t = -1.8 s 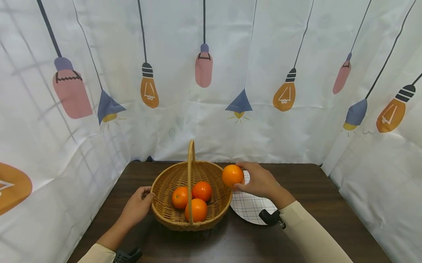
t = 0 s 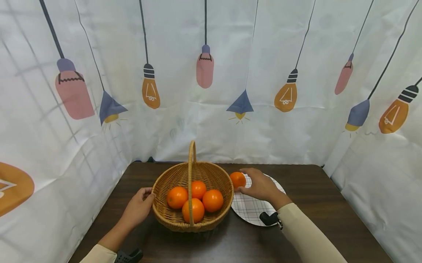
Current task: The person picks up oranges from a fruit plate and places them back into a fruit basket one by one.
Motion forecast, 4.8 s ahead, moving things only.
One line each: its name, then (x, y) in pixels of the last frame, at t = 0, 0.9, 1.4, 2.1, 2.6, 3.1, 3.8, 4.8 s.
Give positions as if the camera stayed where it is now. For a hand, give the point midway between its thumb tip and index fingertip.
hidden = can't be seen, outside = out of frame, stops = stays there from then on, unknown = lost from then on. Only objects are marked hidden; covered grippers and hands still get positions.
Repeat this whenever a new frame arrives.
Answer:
orange: (237, 180) (237, 180) (237, 180) (238, 181) (242, 180) (242, 174) (235, 170) (216, 178)
right hand: (233, 182) (230, 181) (231, 182) (231, 183) (236, 181) (235, 176) (229, 170) (214, 173)

